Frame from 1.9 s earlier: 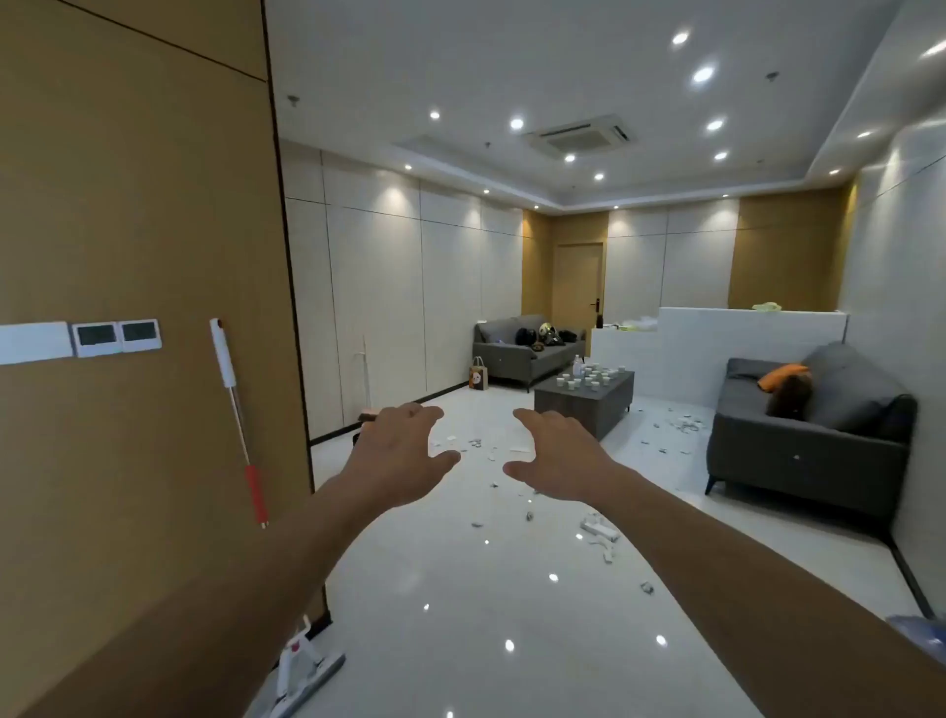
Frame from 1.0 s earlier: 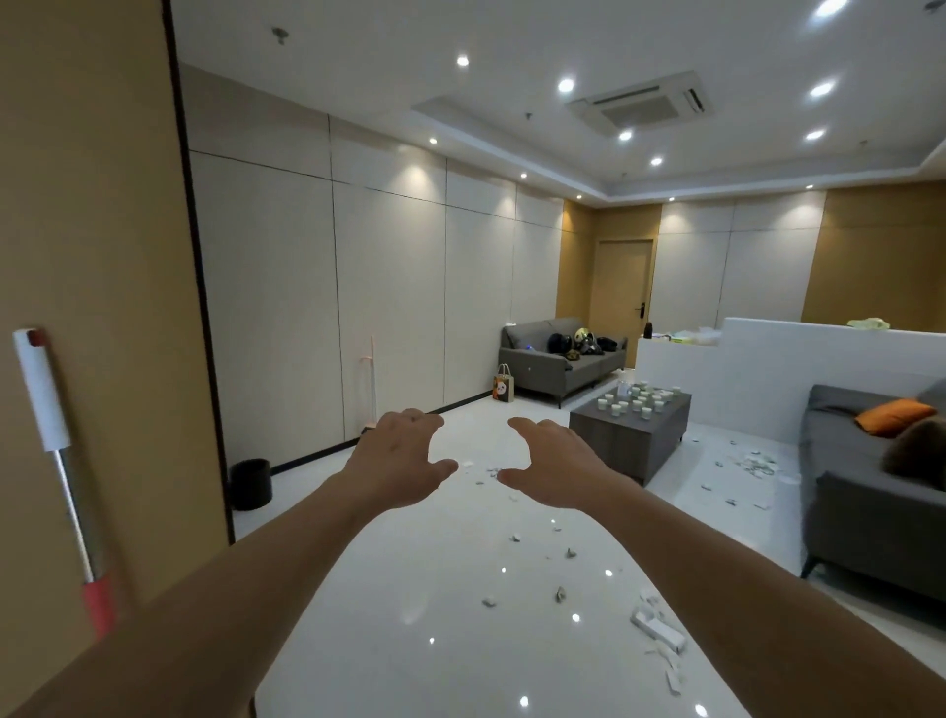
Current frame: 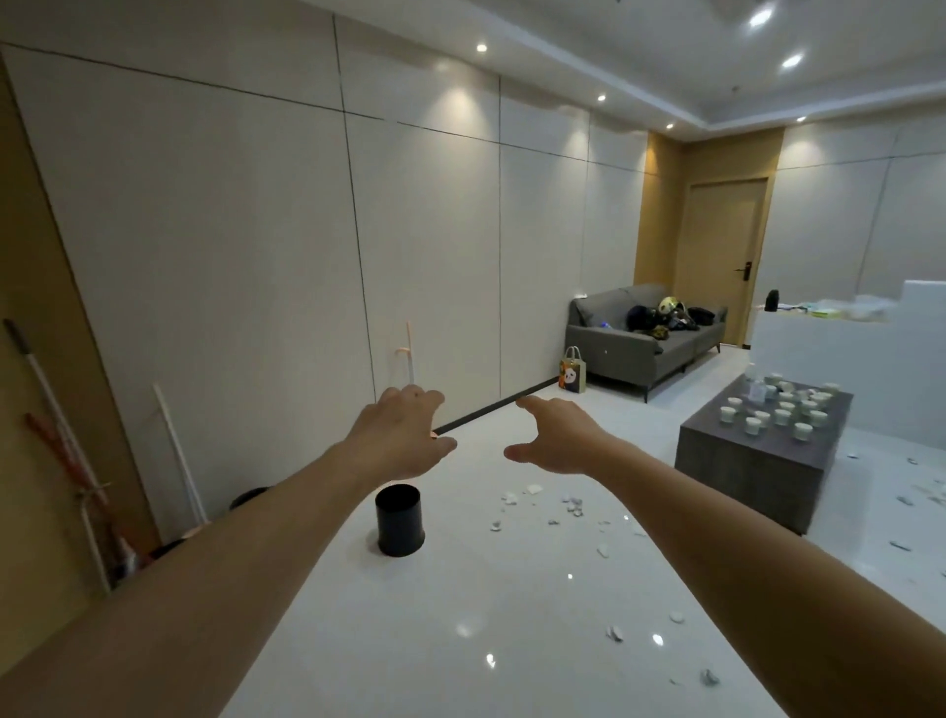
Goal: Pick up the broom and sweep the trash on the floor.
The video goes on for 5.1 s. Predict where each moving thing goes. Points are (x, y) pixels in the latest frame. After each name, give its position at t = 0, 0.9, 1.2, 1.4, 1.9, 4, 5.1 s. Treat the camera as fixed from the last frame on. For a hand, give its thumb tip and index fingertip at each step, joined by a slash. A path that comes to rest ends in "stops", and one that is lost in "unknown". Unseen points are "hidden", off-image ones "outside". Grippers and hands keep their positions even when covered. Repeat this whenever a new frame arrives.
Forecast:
peach broom with white handle: (411, 373) (411, 373) (411, 373) (411, 373) (411, 373) (415, 372) (463, 382)
left hand: (455, 437)/(439, 393) (422, 353)/(417, 347) (424, 348)/(419, 340) (424, 335)/(419, 327) (429, 333)/(425, 328) (410, 352)/(409, 355) (458, 358)/(465, 360)
right hand: (503, 448)/(520, 398) (446, 364)/(455, 349) (444, 357)/(451, 346) (443, 345)/(449, 337) (439, 345)/(445, 343) (412, 362)/(413, 362) (456, 368)/(456, 370)

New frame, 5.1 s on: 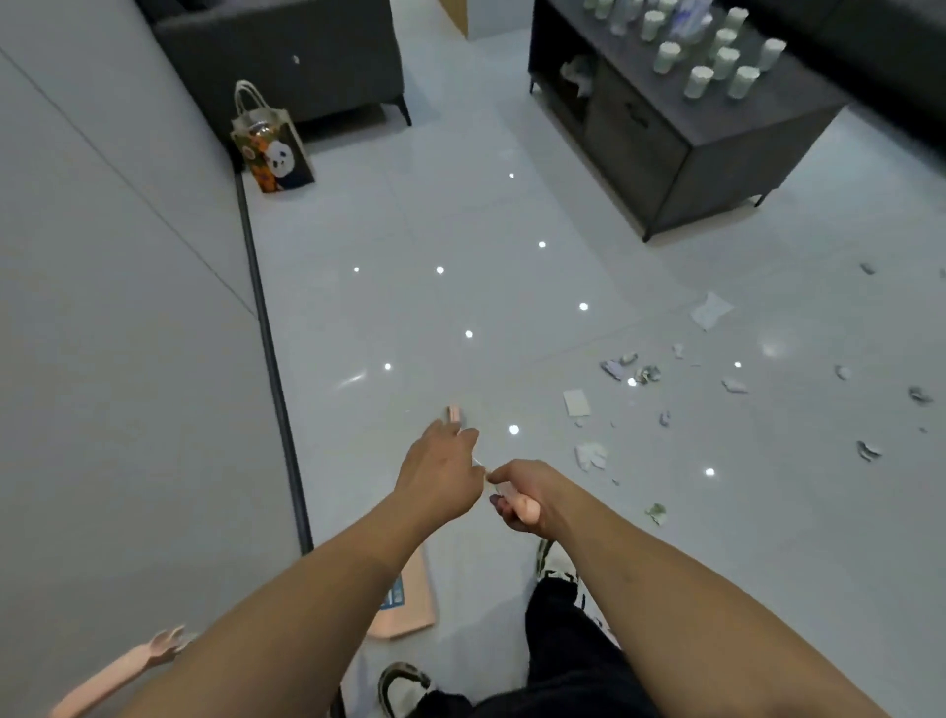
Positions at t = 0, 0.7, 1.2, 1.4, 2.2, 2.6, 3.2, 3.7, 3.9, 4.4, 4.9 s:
peach broom with white handle: (495, 471) (657, 399) (655, 345) (673, 317) (749, 275) (770, 228) (827, 180) (795, 204) (825, 241) (726, 375) (791, 320)
long white tissue: (711, 309) (711, 309) (711, 309) (711, 309) (711, 309) (854, 127) (886, 132) (912, 136) (923, 137) (799, 354) (799, 354)
square white paper scrap: (576, 403) (576, 403) (576, 403) (576, 403) (576, 403) (576, 403) (576, 403) (576, 403) (576, 403) (576, 403) (710, 389)
bunch of crumpled paper scraps: (630, 370) (630, 370) (695, 268) (714, 240) (804, 213) hidden hidden hidden hidden (825, 227) (852, 205)
left hand: (476, 461)/(470, 433) (639, 365)/(631, 347) (595, 257)/(592, 252) (604, 229)/(604, 224) (724, 167)/(720, 164) (792, 132)/(785, 130) (846, 85)/(844, 91) (839, 95)/(837, 102) (868, 121)/(867, 130) (839, 218)/(851, 238) (853, 207)/(860, 222)
right hand: (492, 489)/(491, 490) (696, 416)/(700, 412) (677, 318)/(681, 323) (667, 277)/(674, 281) (776, 227)/(779, 228) (823, 176)/(817, 186) (872, 111)/(868, 116) (830, 133)/(830, 139) (834, 161)/(842, 160) (754, 270)/(754, 267) (815, 228)/(815, 228)

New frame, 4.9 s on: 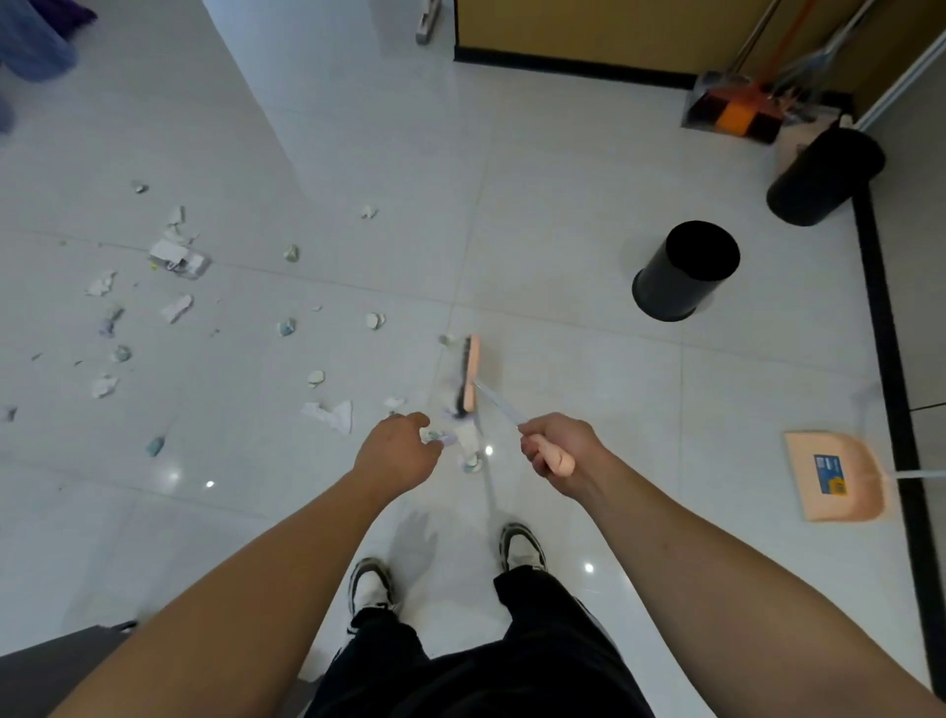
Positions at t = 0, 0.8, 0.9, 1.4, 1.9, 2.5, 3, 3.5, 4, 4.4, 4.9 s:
peach broom with white handle: (498, 403) (289, 454) (262, 433) (201, 439) (264, 269) (162, 225) (226, 132) (143, 162) (30, 62) (35, 34) (51, 85)
square white paper scrap: (467, 434) (381, 380) (371, 374) (322, 343) (322, 343) (216, 327) (216, 331) (217, 334) (217, 336) (217, 336) hidden
bunch of crumpled paper scraps: (443, 437) (247, 413) (200, 391) (160, 366) (160, 366) (83, 220) (220, 328) stops
left hand: (441, 435)/(423, 421) (216, 485)/(216, 463) (203, 482)/(204, 461) (128, 474)/(129, 458) (155, 344)/(152, 333) (127, 269)/(122, 268) (87, 193)/(90, 192) (66, 180)/(71, 183) outside outside outside
right hand: (521, 439)/(522, 438) (293, 476)/(293, 470) (282, 454)/(277, 454) (200, 458)/(194, 455) (261, 307)/(258, 309) (189, 243)/(191, 236) (230, 167)/(225, 162) (151, 176)/(171, 187) (72, 86)/(53, 65) (68, 44)/(59, 33) (80, 65)/(91, 82)

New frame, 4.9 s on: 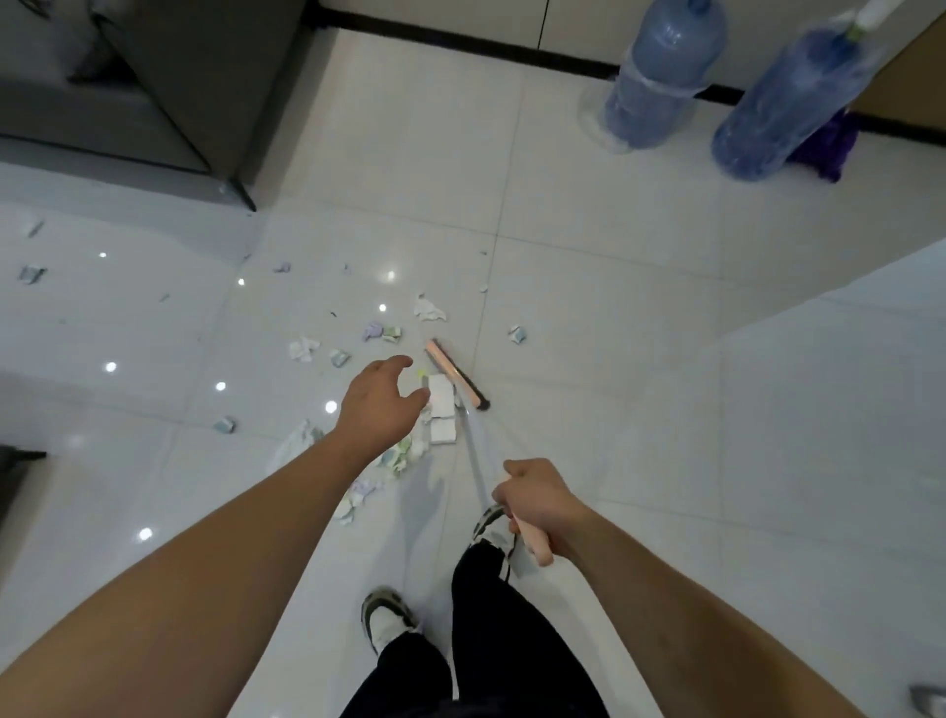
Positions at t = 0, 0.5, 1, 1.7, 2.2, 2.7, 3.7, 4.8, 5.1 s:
peach broom with white handle: (482, 437) (536, 328) (528, 192) (401, 328) (320, 352) (274, 184) (324, 171) (186, 271) (166, 197)
small white flattened carton: (442, 409) (391, 436) stops
left hand: (424, 387)/(408, 359) (394, 341)/(376, 317) (441, 234)/(419, 219) (345, 347)/(318, 337) (205, 466)/(171, 456) (221, 341)/(190, 345) (263, 277)/(233, 286) (171, 379)/(141, 405) (123, 258)/(98, 282)
right hand: (504, 502)/(510, 479) (539, 376)/(539, 372) (546, 237)/(556, 212) (443, 354)/(433, 356) (370, 376)/(364, 367) (306, 199)/(304, 201) (380, 182)/(371, 188) (234, 251)/(235, 254) (197, 151)/(194, 169)

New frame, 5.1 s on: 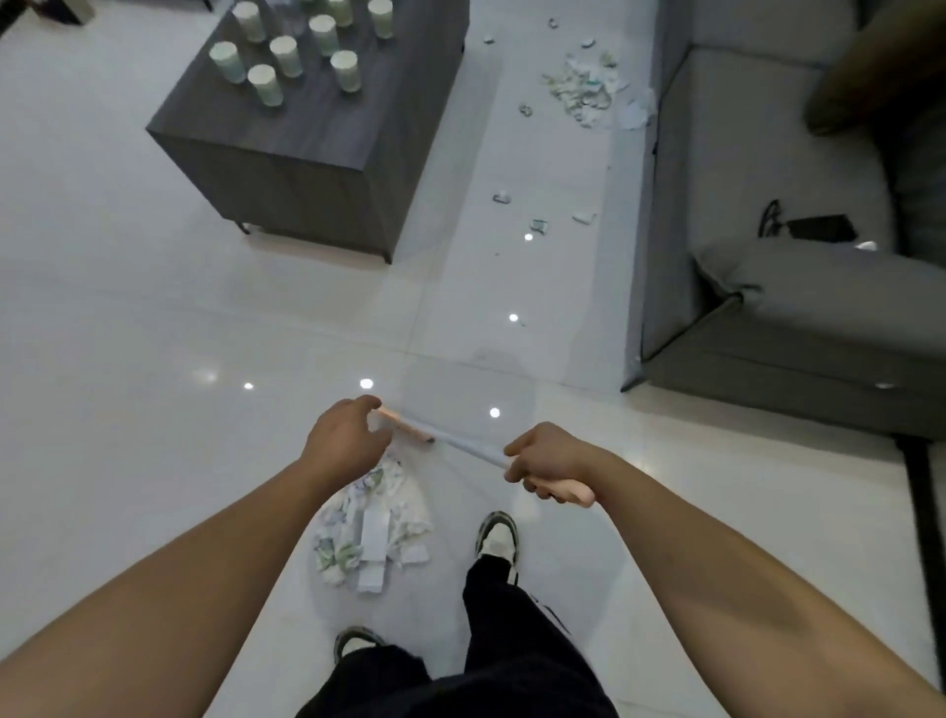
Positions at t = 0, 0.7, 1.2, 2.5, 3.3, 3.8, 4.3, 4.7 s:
peach broom with white handle: (466, 447) (621, 311) (613, 284) (601, 263) (501, 354) (629, 174) (642, 123) (572, 45)
left hand: (388, 426)/(376, 399) (495, 328)/(491, 308) (494, 258)/(494, 245) (497, 283)/(477, 275) (424, 348)/(399, 338) (514, 183)/(495, 175) (521, 99)/(508, 92) (504, 15)/(498, 15)
right hand: (515, 480)/(511, 462) (627, 383)/(612, 377) (581, 323)/(599, 317) (613, 310)/(613, 304) (540, 384)/(525, 366) (626, 215)/(625, 210) (630, 145)/(621, 150) (584, 65)/(582, 68)

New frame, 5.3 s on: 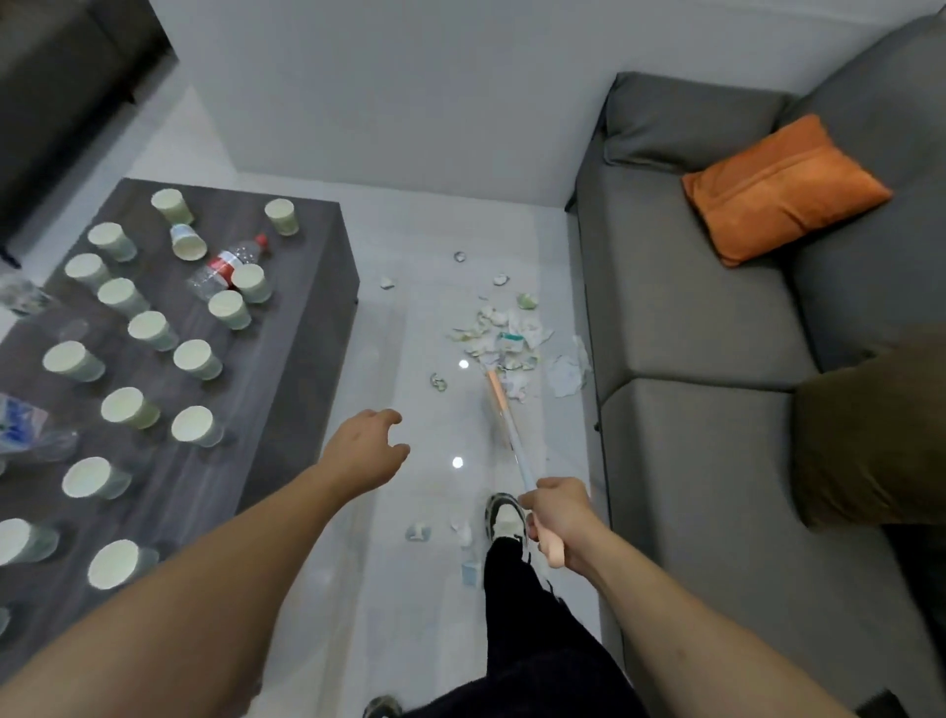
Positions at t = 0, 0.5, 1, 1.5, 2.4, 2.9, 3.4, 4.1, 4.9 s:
peach broom with white handle: (517, 449) (492, 254) (415, 109) (298, 54) (426, 88) (496, 81) (480, 50) (435, 69) (476, 92)
left hand: (404, 443)/(394, 415) (423, 273)/(407, 260) (349, 120)/(341, 121) (261, 66)/(243, 74) (473, 119)/(479, 139) (538, 114)/(550, 132) (521, 74)/(537, 85) (451, 43)/(465, 52) (485, 75)/(499, 84)
right hand: (527, 513)/(541, 505) (514, 288)/(511, 285) (431, 130)/(432, 128) (318, 59)/(318, 66) (445, 81)/(448, 78) (490, 68)/(490, 66) (467, 46)/(470, 42) (412, 71)/(411, 74) (458, 91)/(455, 99)

